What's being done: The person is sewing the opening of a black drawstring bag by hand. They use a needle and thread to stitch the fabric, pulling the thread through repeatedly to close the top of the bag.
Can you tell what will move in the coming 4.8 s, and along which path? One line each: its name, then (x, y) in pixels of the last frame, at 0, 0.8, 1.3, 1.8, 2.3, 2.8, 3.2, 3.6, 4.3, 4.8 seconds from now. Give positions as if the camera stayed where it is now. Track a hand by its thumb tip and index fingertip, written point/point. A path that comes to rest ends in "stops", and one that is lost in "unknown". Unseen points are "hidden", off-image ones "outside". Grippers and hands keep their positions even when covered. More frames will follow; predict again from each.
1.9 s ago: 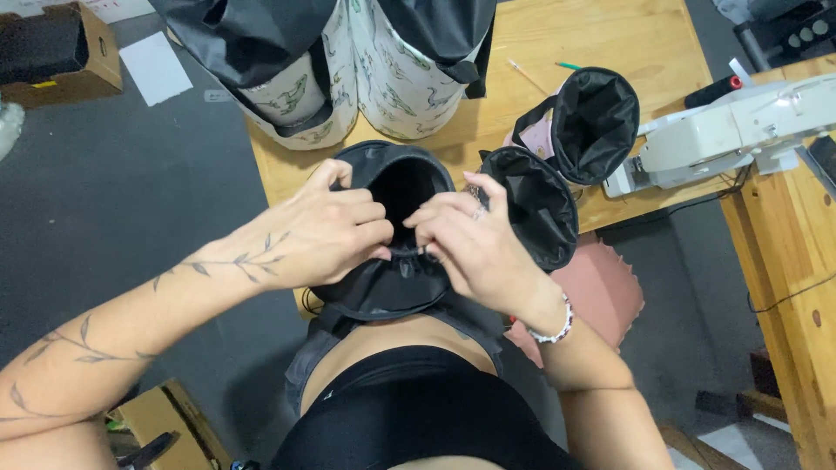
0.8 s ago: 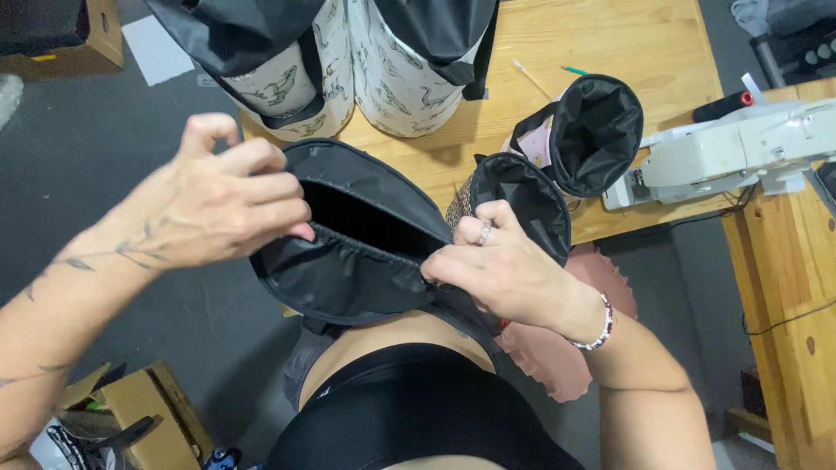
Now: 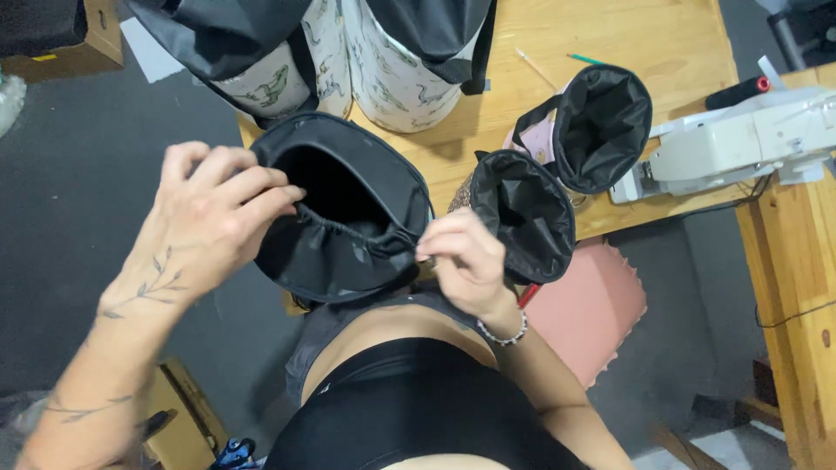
black drawstring bag with pink body: (340, 209) (319, 201) (305, 204) (317, 203) (324, 205) (317, 213) (317, 223) (309, 246) (314, 237) (323, 232)
thin black cord: (418, 248) (379, 241) (393, 224) (407, 240) (401, 238) (401, 268) (391, 288) (441, 265) hidden hidden
left hand: (291, 192)/(297, 191) (355, 233)/(353, 228) (335, 224)/(332, 227) (366, 236)/(371, 231) (381, 250)/(382, 235) (364, 268)/(359, 264) (362, 286)/(345, 275) (309, 269)/(279, 266) (339, 254)/(332, 195) (345, 286)/(333, 272)
right hand: (439, 236)/(423, 252) (405, 228)/(394, 226) (465, 206)/(456, 206) (470, 222)/(471, 216) (422, 234)/(409, 239) (374, 268)/(374, 226) (368, 285)/(377, 278) (425, 262)/(433, 262) (395, 248)/(392, 232) (356, 283)/(355, 274)

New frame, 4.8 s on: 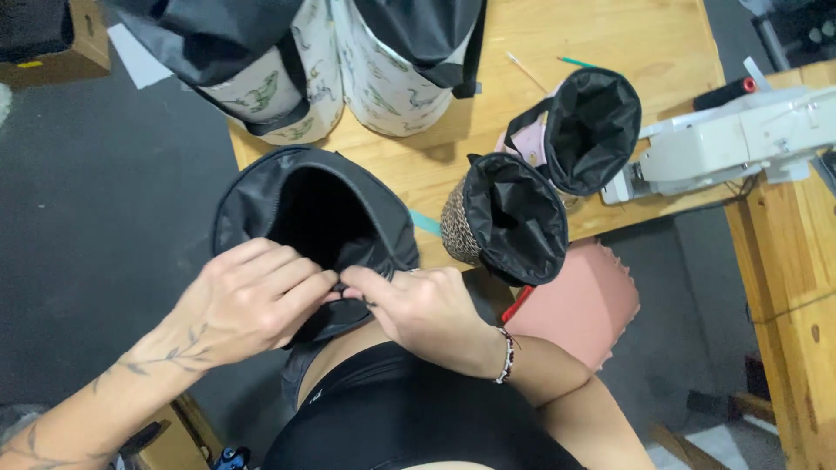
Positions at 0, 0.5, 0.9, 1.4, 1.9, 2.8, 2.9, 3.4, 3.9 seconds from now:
black drawstring bag with pink body: (316, 238) (328, 255) (327, 241) (338, 238) (316, 214) (286, 208) stops
thin black cord: hidden (448, 268) (449, 263) (439, 270) (411, 245) (367, 185) (378, 182) (369, 183) (369, 203)
left hand: (340, 292)/(328, 278) (285, 278)/(245, 264) (274, 255)/(236, 233) (312, 296)/(251, 253) (337, 272)/(332, 251) (349, 195)/(323, 167) (348, 187)/(345, 159) (328, 189)/(329, 183) (323, 212)/(324, 207)
right hand: (351, 289)/(350, 279) (442, 285)/(438, 296) (454, 279)/(446, 286) (478, 288)/(439, 297) (390, 277)/(383, 255) (392, 195)/(386, 188) (410, 188)/(399, 179) (438, 173)/(434, 160) (436, 171)/(431, 161)

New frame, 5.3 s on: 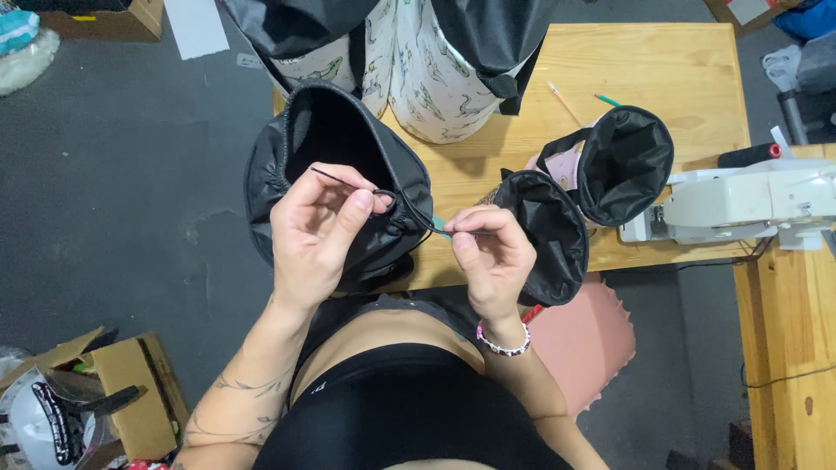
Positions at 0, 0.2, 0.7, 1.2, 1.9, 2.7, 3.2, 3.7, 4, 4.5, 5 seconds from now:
black drawstring bag with pink body: (340, 183) (338, 185) (344, 187) (346, 184) (345, 184) (340, 184) (347, 195) (348, 200) (342, 200) stops
thin black cord: (411, 213) (412, 215) (416, 216) (424, 218) (411, 215) (402, 195) (429, 224) (425, 214) (424, 236) (419, 240) (401, 239)
left hand: (368, 194)/(373, 183) (364, 196)/(369, 185) (380, 212)/(388, 195) (395, 211)/(399, 197) (404, 210)/(413, 185) (400, 208)/(412, 181) (427, 228)/(428, 223) (417, 217)/(423, 222) (417, 208)/(419, 223) (408, 208)/(408, 212) (369, 201)/(379, 211)
right hand: (455, 230)/(457, 227) (462, 231)/(461, 227) (469, 232)/(464, 231) (478, 227)/(474, 225) (441, 253)/(432, 251) (484, 239)/(478, 220) (461, 213)/(465, 177) (430, 188)/(426, 176) (425, 202)/(431, 210) (431, 243)/(432, 241) (436, 202)/(441, 181)

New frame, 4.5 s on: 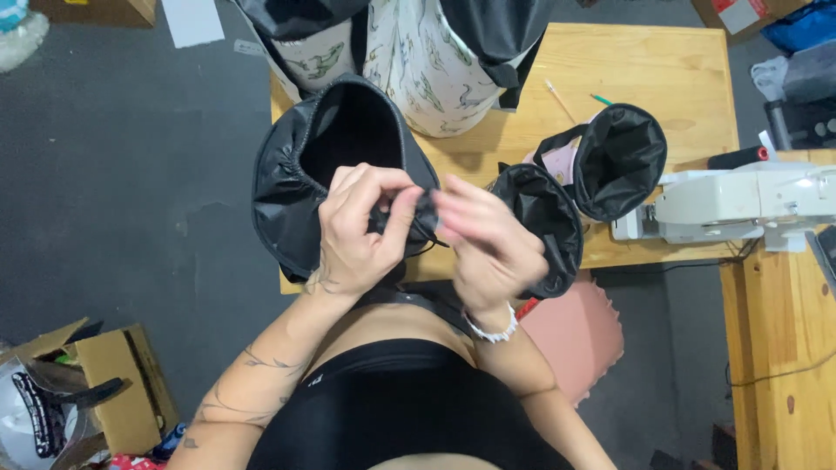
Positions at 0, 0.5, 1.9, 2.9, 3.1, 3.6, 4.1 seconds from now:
black drawstring bag with pink body: (344, 176) (348, 175) (324, 163) (283, 201) (294, 170) (350, 172) (379, 202)
thin black cord: (425, 222) (407, 220) (423, 194) (388, 201) (403, 193) (443, 173) (504, 175)
left hand: (416, 189)/(415, 193) (378, 179)/(387, 191) (374, 147)/(361, 145) (324, 228)/(323, 213) (347, 207)/(350, 189) (423, 198)/(423, 186) (397, 217)/(380, 222)
right hand: (439, 222)/(439, 220) (438, 195)/(443, 174) (476, 254)/(505, 269) (505, 76)/(520, 27) (419, 135)/(422, 110) (421, 179)/(410, 165) (487, 164)/(465, 171)

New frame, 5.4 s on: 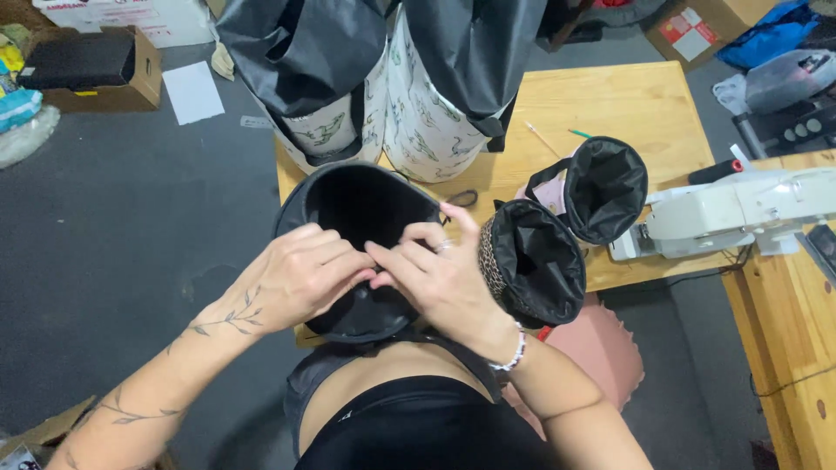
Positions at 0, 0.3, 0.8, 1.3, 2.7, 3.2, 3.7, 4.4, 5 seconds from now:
black drawstring bag with pink body: (363, 251) (376, 253) (387, 248) (383, 240) (398, 235) (392, 237) (400, 231) (400, 230) (399, 239)
left hand: (368, 269)/(364, 266) (373, 273)/(357, 265) (344, 253)/(325, 236) (357, 257)/(326, 254) (363, 238)/(323, 237) (388, 280)/(358, 282) (351, 240)/(321, 246) (355, 257)/(348, 236) (350, 154)/(347, 159)
right hand: (371, 280)/(370, 242) (394, 277)/(402, 266) (434, 279)/(451, 278) (439, 254)/(452, 258) (469, 261)/(474, 257) (398, 270)/(405, 282) (466, 267)/(471, 268) (474, 260)/(457, 240) (427, 214)/(421, 175)

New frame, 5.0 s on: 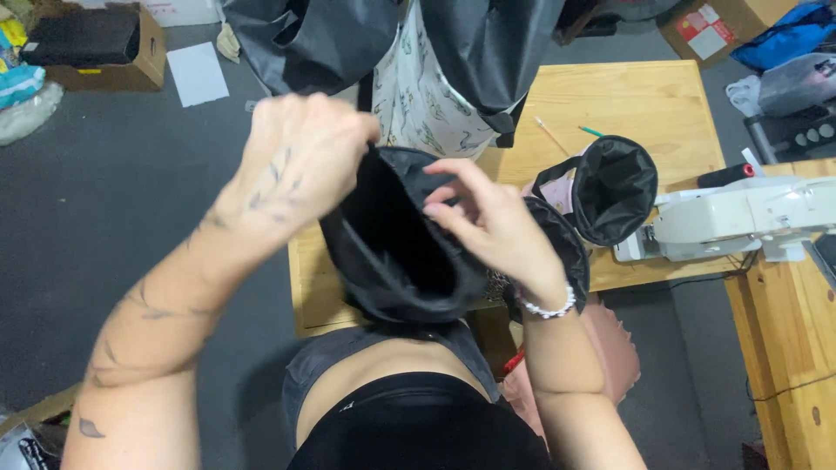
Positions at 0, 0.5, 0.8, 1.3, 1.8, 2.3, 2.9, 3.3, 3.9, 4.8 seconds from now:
black drawstring bag with pink body: (402, 235) (330, 183) (317, 187) (324, 194) (325, 194) (329, 203) (336, 212) (311, 239) (349, 235) (370, 240)
thin black cord: (486, 167) (486, 167) (486, 167) (394, 235) (409, 227) (424, 219) (442, 238) (475, 225) hidden hidden
left hand: (355, 146)/(352, 152) (386, 184)/(392, 149) (368, 217)/(354, 209) (385, 233)/(381, 230) (387, 241)/(390, 233) (401, 249)/(391, 230) (381, 253)/(381, 252) (349, 254)/(338, 252) (383, 266)/(375, 263) (363, 257)/(324, 259)
right hand: (432, 211)/(427, 171) (457, 229)/(448, 228) (414, 231)/(402, 209) (390, 228)/(393, 222) (393, 188)/(417, 167) (429, 208)/(441, 243) (529, 182)/(527, 208) (665, 166)/(640, 196) (389, 266)/(365, 232) (444, 254)/(439, 240)

